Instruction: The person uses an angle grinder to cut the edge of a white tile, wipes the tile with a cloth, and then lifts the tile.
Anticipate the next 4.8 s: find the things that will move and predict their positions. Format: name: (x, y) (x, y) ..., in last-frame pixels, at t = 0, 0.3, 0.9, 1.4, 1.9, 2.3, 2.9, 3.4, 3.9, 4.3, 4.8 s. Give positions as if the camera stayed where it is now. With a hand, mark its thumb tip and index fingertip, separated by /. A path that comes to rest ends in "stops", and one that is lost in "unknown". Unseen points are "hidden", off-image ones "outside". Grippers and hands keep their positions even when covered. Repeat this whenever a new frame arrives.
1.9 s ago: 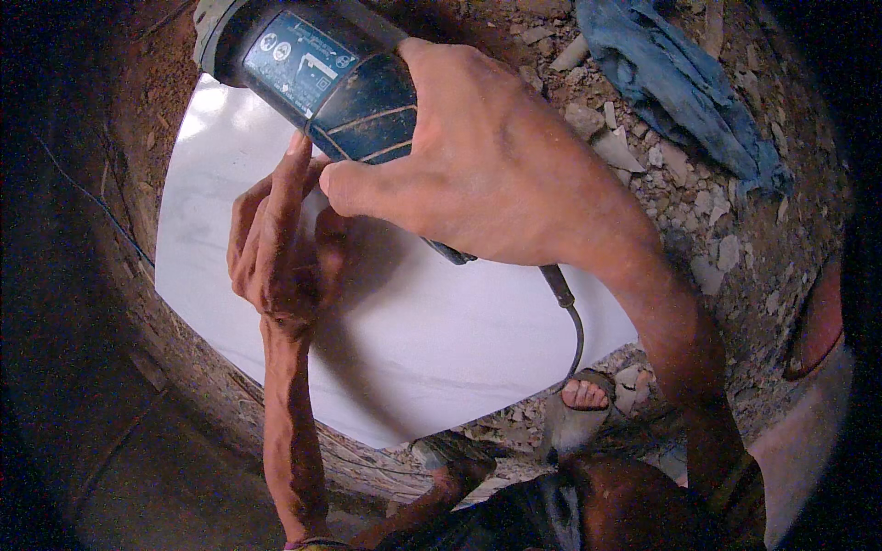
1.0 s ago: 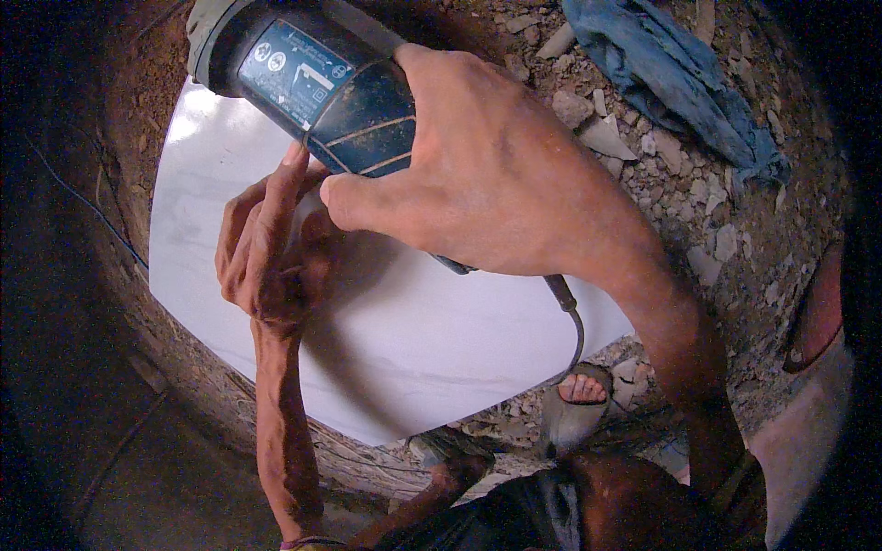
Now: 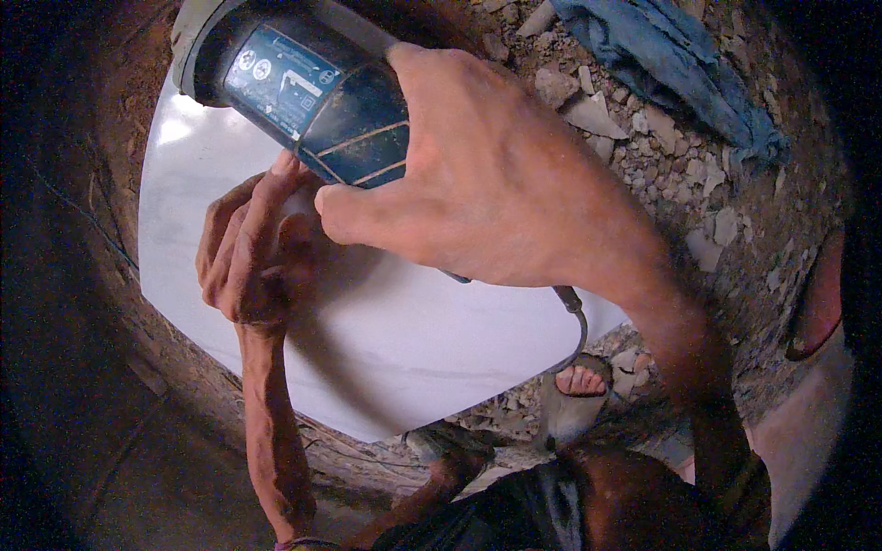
blue angle grinder: (328, 112) (327, 120) (645, 129) (762, 213) (771, 195) (770, 200) (766, 192) (532, 55) (397, 25) (361, 17) outside
left hand: (301, 193)/(284, 152) (291, 201)/(283, 160) (363, 118)/(376, 54) outside (466, 92)/(501, 55) (403, 6)/outside (433, 59)/(463, 25) (258, 25)/(315, 16) (283, 8)/(304, 27) (292, 5)/(304, 22) outside/(310, 13)
right hand: (354, 190)/(402, 127) (361, 198)/(406, 136) (612, 231)/(631, 137) (731, 280)/(726, 224) (749, 268)/(738, 223) (741, 283)/(741, 227) (729, 272)/(727, 199) (513, 173)/(556, 99) (393, 127)/(452, 64) (373, 105)/(438, 67) (353, 85)/(414, 59)

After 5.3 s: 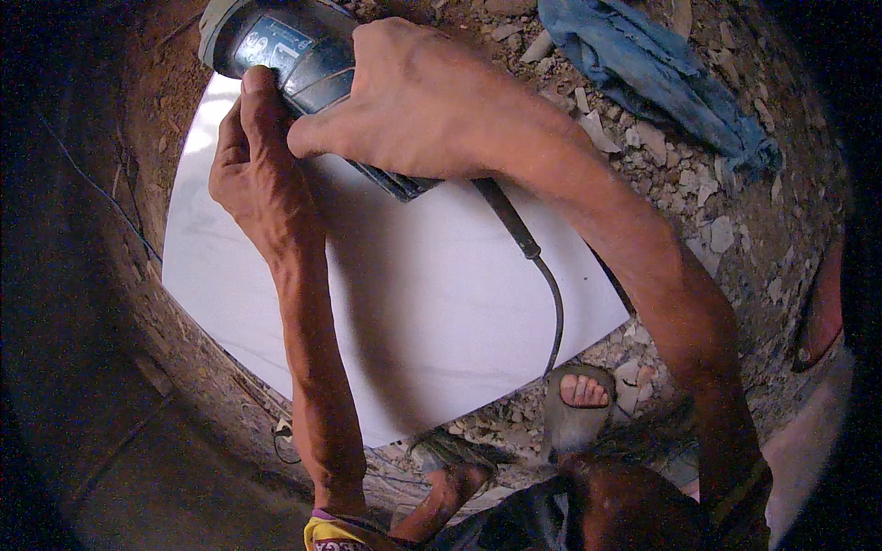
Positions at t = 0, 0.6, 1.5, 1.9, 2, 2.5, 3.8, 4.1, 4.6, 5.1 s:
blue angle grinder: (306, 62) (311, 96) (366, 130) (389, 143) (410, 160) (631, 224) (749, 286) (732, 272) (732, 268) (741, 311)
blue cloth rag: (650, 77) (650, 77) (650, 77) (650, 77) (650, 77) (650, 77) (650, 77) (691, 58) hidden hidden
left hand: (249, 78)/(276, 84) (260, 101)/(282, 102) (286, 133)/(311, 135) (326, 151)/(332, 146) (354, 161)/(348, 153) (642, 278)/(631, 244) (441, 41)/outside (626, 86)/(634, 32) (657, 10)/outside (572, 402)/(597, 315)
right hand: (309, 140)/(382, 123) (331, 179)/(384, 135) (382, 202)/(442, 171) (418, 234)/(462, 189) (438, 249)/(468, 186) (606, 347)/(634, 258) (725, 312)/(754, 320) (711, 305)/(743, 309) (707, 300)/(742, 297) (769, 304)/(799, 292)

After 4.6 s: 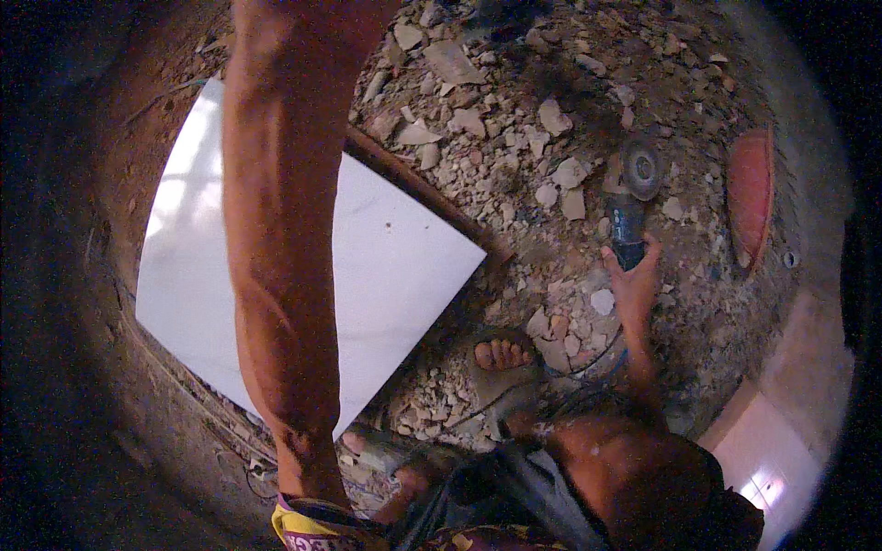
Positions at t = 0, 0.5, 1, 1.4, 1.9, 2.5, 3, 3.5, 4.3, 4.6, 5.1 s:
blue angle grinder: (627, 215) (633, 239) (622, 244) (622, 244) (622, 244) (622, 244) (622, 244) (622, 244) (622, 244) (622, 244) hidden
large white marbled tile: (345, 255) (345, 255) (345, 255) (273, 285) (276, 289) (288, 269) (284, 279) (289, 266) (289, 254) (353, 436) (460, 483)
blue cloth rag: (503, 14) (782, 196) (370, 292) (175, 191) (218, 177) (425, 289) (166, 220) (444, 81) (384, 141) (321, 217) hidden
left hand: (357, 47)/(341, 22) (367, 268)/(342, 196) (262, 439)/(240, 408) (280, 404)/(280, 395) (273, 399)/(283, 384) (267, 402)/(282, 380) (269, 408)/(286, 380) (267, 397)/(283, 374) (212, 421)/(223, 390) (208, 516)/(211, 500) outside/(249, 503)
right hand: (606, 249)/(646, 236) (649, 214)/(688, 194) (411, 283)/(343, 286) (211, 235)/(168, 238) (255, 174)/(231, 148) (426, 307)/(397, 298) (166, 216)/(154, 208) (452, 89)/(451, 43) (358, 24)/(379, 46) unknown

